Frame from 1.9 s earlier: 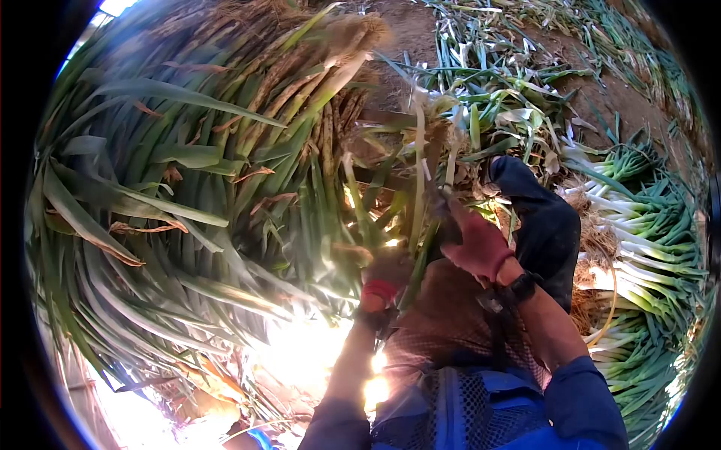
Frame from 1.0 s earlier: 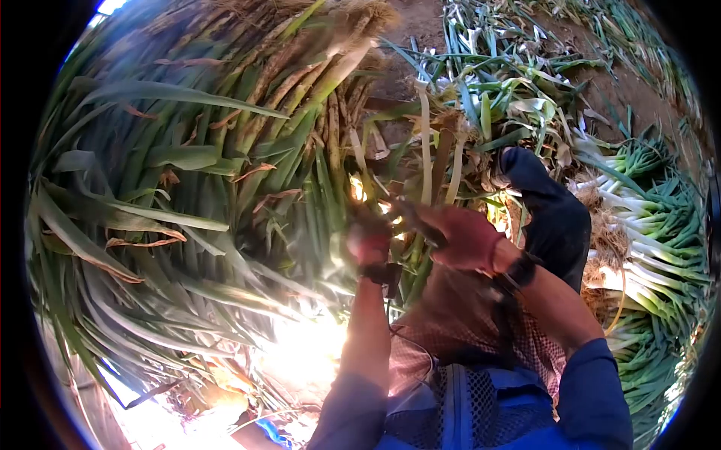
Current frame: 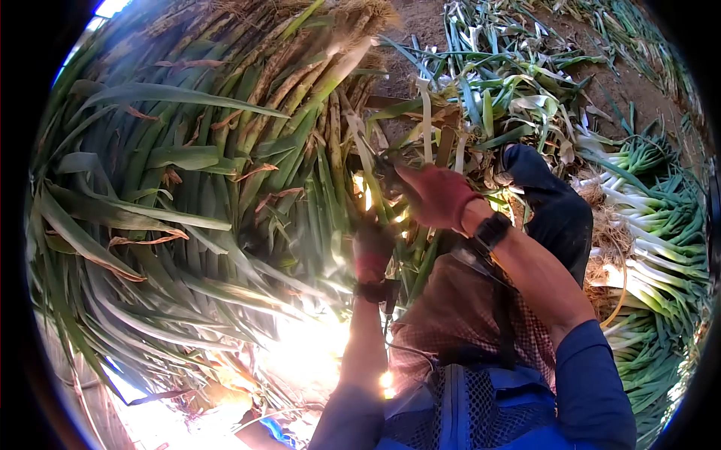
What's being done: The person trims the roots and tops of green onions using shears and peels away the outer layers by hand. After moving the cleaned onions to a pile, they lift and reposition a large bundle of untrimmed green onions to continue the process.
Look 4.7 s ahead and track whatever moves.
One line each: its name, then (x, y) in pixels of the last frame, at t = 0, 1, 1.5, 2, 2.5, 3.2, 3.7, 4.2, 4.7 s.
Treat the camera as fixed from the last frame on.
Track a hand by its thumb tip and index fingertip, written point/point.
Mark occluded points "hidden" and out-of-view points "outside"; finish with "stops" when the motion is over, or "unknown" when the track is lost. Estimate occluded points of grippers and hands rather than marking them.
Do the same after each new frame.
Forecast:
metal air-nozzle peeling tool: (394, 180) (432, 201) (396, 230) (379, 161) (414, 262) (407, 238) (416, 230) (423, 290) (420, 272)
green onion: (366, 166) (430, 161) (419, 190) stops
green onion: hidden hidden (339, 158) (345, 147) (353, 174) (353, 177) (364, 183) (361, 195) (364, 192)
left hand: (385, 226)/(378, 208) (422, 283)/(419, 264) (343, 200)/(338, 190) (359, 201)/(339, 197) (369, 229)/(354, 227) (371, 232)/(357, 228) (384, 237)/(368, 233) (377, 250)/(364, 242) (377, 253)/(360, 241)
right hand: (420, 205)/(402, 165) (446, 235)/(443, 188) (422, 255)/(399, 215) (408, 187)/(389, 150) (446, 292)/(420, 247) (435, 271)/(410, 225) (444, 264)/(422, 216) (452, 313)/(426, 273) (450, 297)/(425, 255)

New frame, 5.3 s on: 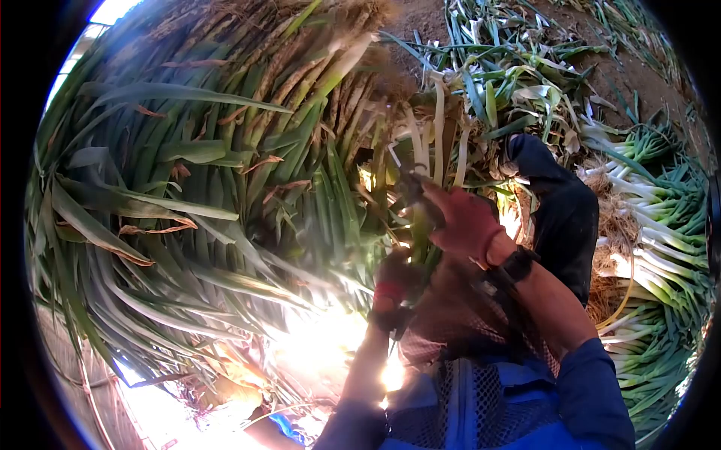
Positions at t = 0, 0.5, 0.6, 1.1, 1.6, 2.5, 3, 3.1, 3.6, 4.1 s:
metal air-nozzle peeling tool: (415, 191) (422, 264) (418, 235) (401, 161) (428, 258) (402, 172) (411, 220) (412, 226) (420, 255) (409, 223)
green onion: (417, 155) (401, 176) (401, 176) (401, 176) (401, 176) hidden hidden hidden hidden hidden
left hand: (423, 263)/(408, 252) (387, 236)/(381, 233) (379, 233)/(374, 227) (376, 220)/(371, 207) (380, 222)/(372, 224) (346, 203)/(337, 196) (343, 211)/(322, 191) (336, 220)/(322, 203) (339, 237)/(331, 228) (381, 254)/(378, 247)
right hand: (442, 229)/(430, 181) (445, 286)/(423, 241) (440, 278)/(427, 233) (425, 193)/(412, 158) (452, 281)/(432, 233) (412, 200)/(409, 165) (427, 255)/(414, 202) (427, 265)/(414, 209) (438, 291)/(425, 247) (425, 253)/(415, 209)

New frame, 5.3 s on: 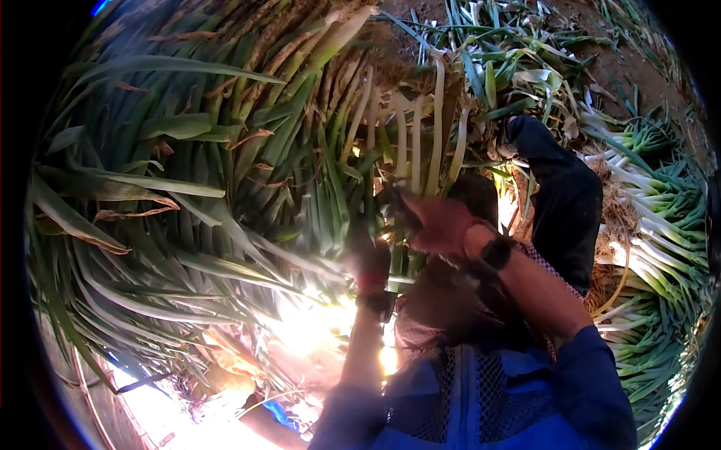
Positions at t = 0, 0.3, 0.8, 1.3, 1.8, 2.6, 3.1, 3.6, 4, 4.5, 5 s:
metal air-nozzle peeling tool: (399, 208) (406, 193) (416, 228) (377, 197) (379, 189) (401, 200) (390, 180) (382, 176) (425, 250) (386, 189) (418, 275)
green onion: hidden hidden hidden hidden hidden (327, 129) (342, 150) (341, 147) (347, 159) (348, 163) (347, 176)
left hand: (379, 228)/(363, 215) (383, 218)/(369, 222) (413, 253)/(397, 256) (344, 182)/(328, 176) (346, 188)/(338, 182) (346, 160)/(324, 166) (361, 195)/(352, 202) (369, 205)/(350, 206) (376, 213)/(365, 202) (374, 232)/(366, 214) (361, 241)/(353, 219)
right hand: (419, 235)/(406, 191) (423, 225)/(415, 177) (437, 264)/(416, 206) (399, 236)/(380, 179) (405, 229)/(383, 175) (420, 239)/(408, 181) (417, 209)/(393, 161) (412, 208)/(388, 155) (453, 280)/(427, 225) (418, 222)/(395, 171) (450, 307)/(424, 249)

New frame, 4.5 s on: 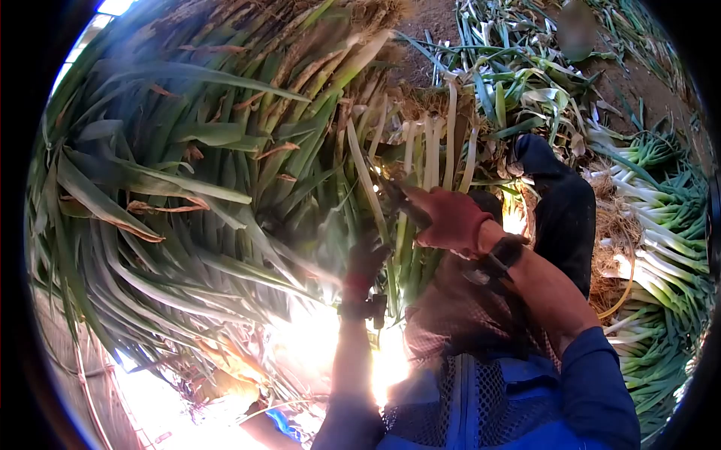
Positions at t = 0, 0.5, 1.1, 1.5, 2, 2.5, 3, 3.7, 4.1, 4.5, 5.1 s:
metal air-nozzle peeling tool: (401, 202) (429, 282) (421, 240) (422, 225) (408, 244) (401, 225) (371, 148) (383, 142) (414, 203) (394, 209) (389, 216)
green onion: (365, 178) (364, 190) (370, 192) (401, 192) (399, 166) hidden hidden hidden hidden hidden hidden
green onion: hidden hidden hidden hidden hidden (342, 161) (344, 147) (368, 157) (489, 177) (473, 164) (473, 164)
left hand: (388, 243)/(380, 227) (375, 252)/(369, 231) (376, 243)/(378, 236) (421, 290)/(423, 282) (365, 219)/(356, 207) (348, 191)/(335, 178) (358, 178)/(335, 167) (381, 219)/(366, 204) (435, 272)/(430, 252) (352, 193)/(336, 183) (402, 250)/(390, 235)
right hand: (429, 233)/(410, 186) (457, 312)/(434, 258) (444, 275)/(426, 224) (441, 268)/(427, 216) (427, 275)/(412, 224) (418, 250)/(403, 203) (392, 183)/(382, 143) (393, 183)/(397, 140) (432, 239)/(421, 189) (410, 243)/(403, 192) (407, 242)/(394, 191)

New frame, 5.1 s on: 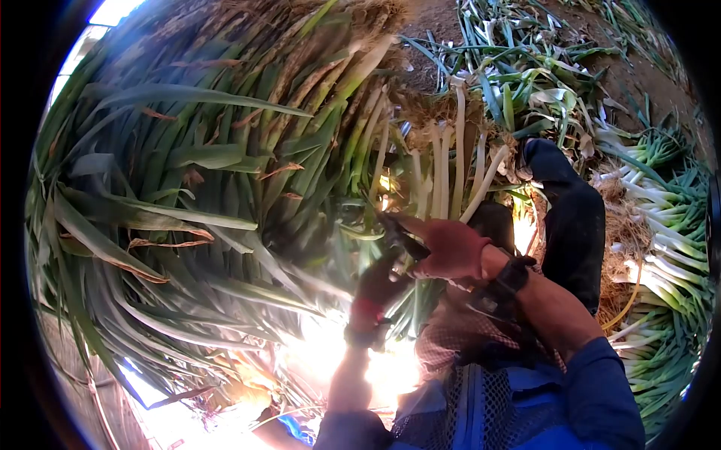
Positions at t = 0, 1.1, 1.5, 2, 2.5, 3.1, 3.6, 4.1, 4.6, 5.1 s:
metal air-nozzle peeling tool: (400, 236) (420, 148) (430, 171) (431, 207) (449, 238) (460, 236) (455, 246) (454, 239) (396, 207) (399, 125)
green onion: hidden (404, 131) (407, 157) (412, 178) (425, 198) (535, 225) (488, 197) stops
left hand: (413, 268)/(400, 251) (393, 200)/(378, 201) (400, 223)/(382, 218) (404, 241)/(392, 232) (411, 238)/(408, 233) (456, 261)/(455, 250) (413, 221)/(411, 223) (402, 205)/(408, 210) (345, 176)/(339, 169) (359, 157)/(340, 140)
right hand: (419, 262)/(404, 209) (427, 174)/(428, 139) (441, 199)/(439, 158) (445, 238)/(439, 191) (459, 273)/(456, 219) (466, 272)/(465, 217) (463, 277)/(459, 223) (464, 272)/(461, 219) (405, 237)/(400, 188) (407, 152)/(407, 120)

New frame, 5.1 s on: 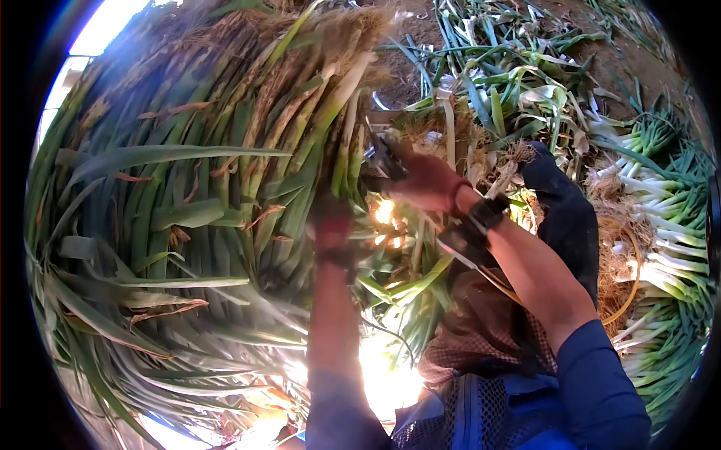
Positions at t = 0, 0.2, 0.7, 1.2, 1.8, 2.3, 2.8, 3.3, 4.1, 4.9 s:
metal air-nozzle peeling tool: (383, 157) (410, 218) (405, 293) (395, 296) (390, 303) (389, 200) (393, 186) (420, 271) (421, 259) (406, 242)
green onion: (341, 163) (356, 160) (359, 192) (359, 192) (358, 195) (359, 194) (364, 192) (367, 209) (467, 215) (467, 215)
green onion: hidden hidden hidden hidden hidden hidden hidden hidden (355, 170) (362, 184)
left hand: (346, 189)/(325, 172) (352, 209)/(331, 199) (348, 248)/(338, 227) (341, 250)/(335, 227) (339, 248)/(339, 226) (353, 247)/(346, 232) (360, 244)/(345, 236) (365, 262)/(356, 262) (358, 201)/(339, 199) (378, 248)/(371, 247)
right hand: (394, 188)/(391, 149) (417, 249)/(409, 198) (424, 327)/(403, 271) (410, 331)/(396, 276) (404, 336)/(393, 285) (408, 241)/(404, 199) (409, 218)/(406, 187) (438, 309)/(428, 253) (439, 299)/(432, 245) (425, 274)/(413, 224)

